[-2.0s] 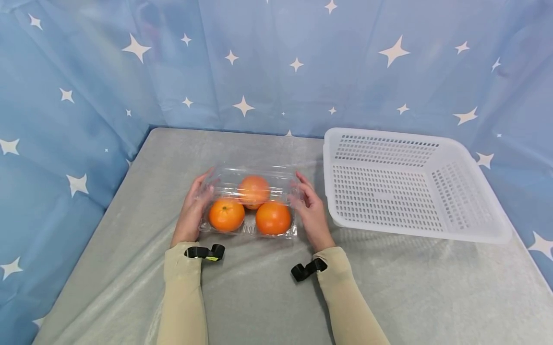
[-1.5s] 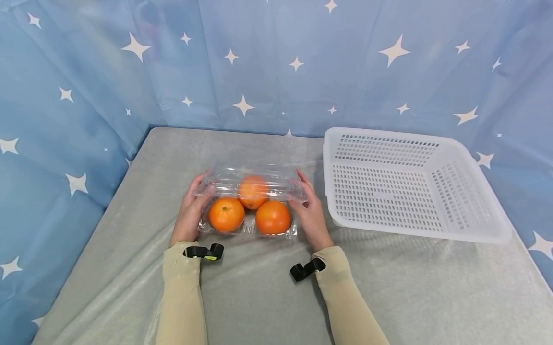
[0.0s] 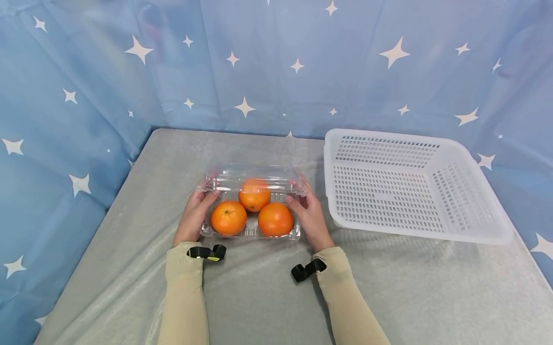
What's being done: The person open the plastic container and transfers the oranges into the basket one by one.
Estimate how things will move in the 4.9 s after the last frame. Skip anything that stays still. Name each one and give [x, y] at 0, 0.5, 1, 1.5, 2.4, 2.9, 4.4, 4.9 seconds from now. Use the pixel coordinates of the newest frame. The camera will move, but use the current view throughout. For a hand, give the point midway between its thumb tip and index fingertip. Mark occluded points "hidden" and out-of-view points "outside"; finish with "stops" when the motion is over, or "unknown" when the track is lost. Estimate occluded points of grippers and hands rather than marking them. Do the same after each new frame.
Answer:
clear plastic clamshell container: [253, 201] [253, 201] [254, 201] [254, 200] [253, 197] [253, 194] [253, 189] [254, 188]

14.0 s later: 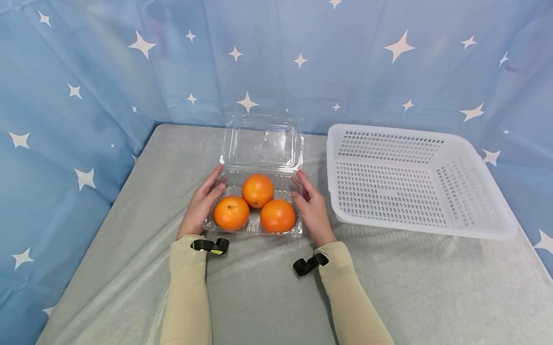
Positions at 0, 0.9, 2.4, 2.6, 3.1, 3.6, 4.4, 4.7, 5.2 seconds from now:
right hand: [301, 182] [301, 182] [301, 181] [301, 181] [301, 181] [300, 184] [293, 185] [291, 189] [290, 191]

